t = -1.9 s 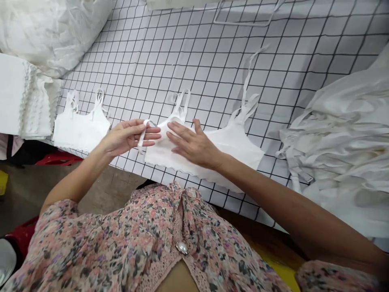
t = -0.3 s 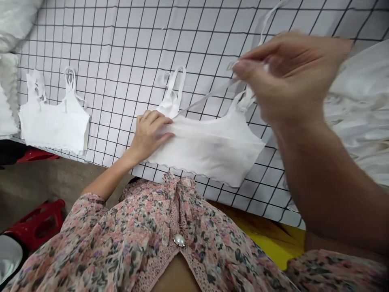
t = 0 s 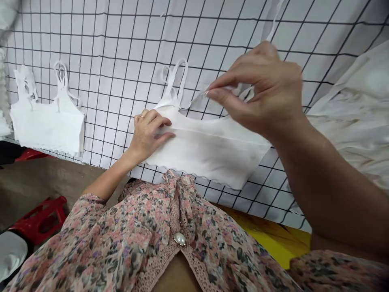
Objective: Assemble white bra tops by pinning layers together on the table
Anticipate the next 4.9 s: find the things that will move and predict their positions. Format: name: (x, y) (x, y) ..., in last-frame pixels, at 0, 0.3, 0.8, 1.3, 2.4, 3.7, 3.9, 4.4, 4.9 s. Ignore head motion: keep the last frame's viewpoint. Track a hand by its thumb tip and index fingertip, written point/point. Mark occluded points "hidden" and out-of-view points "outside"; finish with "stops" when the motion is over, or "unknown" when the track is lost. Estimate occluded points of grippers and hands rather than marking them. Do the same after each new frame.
white bra top: (204, 152) (199, 156) (197, 156) (196, 157) (193, 147) (191, 141) (194, 145) (194, 147) (190, 145)
left hand: (174, 133)/(168, 127) (175, 132)/(169, 132) (178, 134)/(171, 135) (176, 132)/(169, 135) (168, 133)/(157, 116) (290, 19)/outside (333, 25)/(336, 28) (320, 100)/(334, 127) (294, 136)/(306, 134)
right hand: (200, 96)/(204, 100) (177, 124)/(182, 130) (170, 127)/(177, 133) (169, 129)/(174, 134) (170, 52)/(160, 59) outside outside outside (296, 167)/(292, 165)

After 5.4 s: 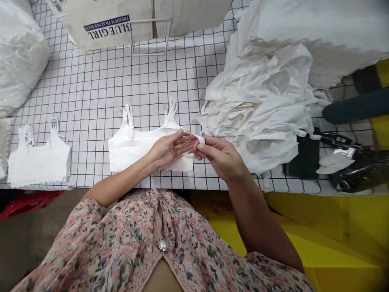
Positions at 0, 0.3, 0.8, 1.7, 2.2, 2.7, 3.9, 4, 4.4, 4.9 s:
white bra top: (146, 148) (147, 149) (155, 152) (153, 155) (157, 155) (160, 160) stops
left hand: (185, 131)/(190, 134) (185, 126)/(184, 132) (177, 109)/(178, 113) (182, 131)/(177, 136) (164, 145)/(161, 142) (169, 146)/(168, 149) (167, 146)/(168, 151) (167, 146)/(168, 150) (167, 146)/(168, 153) (170, 148)/(168, 151)
right hand: (195, 145)/(195, 152) (191, 143)/(194, 145) (190, 155)/(184, 162) (178, 134)/(176, 128) (175, 134)/(176, 137) (171, 143)/(173, 145) (171, 147)/(170, 149) (171, 148)/(170, 150) (171, 147)/(169, 150) (172, 142)/(175, 149)

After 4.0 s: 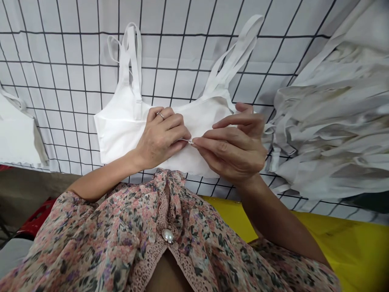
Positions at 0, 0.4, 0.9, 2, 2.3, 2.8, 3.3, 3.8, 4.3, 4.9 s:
white bra top: (170, 142) (170, 142) (168, 141) (158, 136) (158, 137) (154, 133) stops
left hand: (186, 133)/(184, 138) (186, 133)/(183, 140) (188, 133)/(183, 135) (182, 129)/(178, 118) (182, 129)/(178, 118) (168, 140)/(176, 113) (129, 142)/(114, 121) unknown
right hand: (194, 140)/(191, 146) (194, 139)/(191, 147) (198, 133)/(198, 142) (214, 31)/(217, 33) (231, 10)/(222, 28) (188, 99)/(176, 72) outside unknown

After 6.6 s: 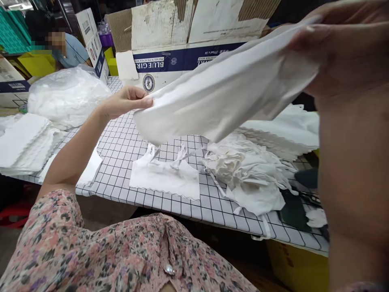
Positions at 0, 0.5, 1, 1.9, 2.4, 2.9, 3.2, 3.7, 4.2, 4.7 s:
white bra top: (216, 96) (187, 93) (180, 101) (170, 181) (169, 182) (169, 182) (169, 182) (169, 181) (168, 180) (171, 183)
left hand: (155, 104)/(146, 105) (142, 68)/(130, 76) (143, 107)/(139, 103) (134, 182)/(140, 182) (146, 182)/(156, 175) (146, 182)/(157, 174) (146, 182)/(157, 174) (146, 181)/(157, 174) (177, 188)/(184, 179) (147, 179)/(150, 167)

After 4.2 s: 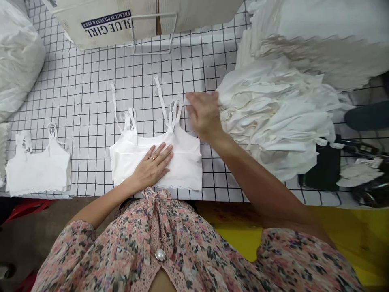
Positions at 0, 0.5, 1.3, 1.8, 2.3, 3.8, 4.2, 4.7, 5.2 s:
white bra top: (157, 160) (160, 163) (159, 159) (160, 160) (160, 151) (163, 157) (157, 159) (161, 163) (160, 164)
left hand: (168, 167)/(175, 154) (131, 168)/(129, 153) (116, 153)/(114, 155) (119, 155)/(117, 158) (123, 149)/(114, 141) (138, 155)/(138, 142) (123, 138)/(134, 136) (134, 140)/(149, 142) (132, 155)/(140, 153)
right hand: (182, 109)/(176, 100) (190, 162)/(190, 141) (197, 155)/(200, 157) (200, 160)/(201, 160) (193, 149)/(199, 138) (116, 94)/(119, 92) (128, 108)/(128, 115) (139, 157)/(143, 154) (129, 132)/(140, 133)

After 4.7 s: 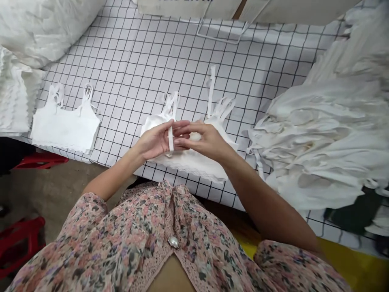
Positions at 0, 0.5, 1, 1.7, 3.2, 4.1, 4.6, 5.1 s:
left hand: (175, 119)/(190, 126) (172, 133)/(176, 135) (173, 125)/(170, 124) (180, 132)/(176, 128) (179, 137)/(178, 138) (179, 140)/(178, 141) stops
right hand: (173, 138)/(175, 138) (176, 108)/(183, 113) (170, 123)/(163, 120) (187, 121)/(187, 125) (182, 130)/(186, 139) (179, 129)/(188, 139) (182, 130)/(185, 139) (178, 132)/(180, 139)

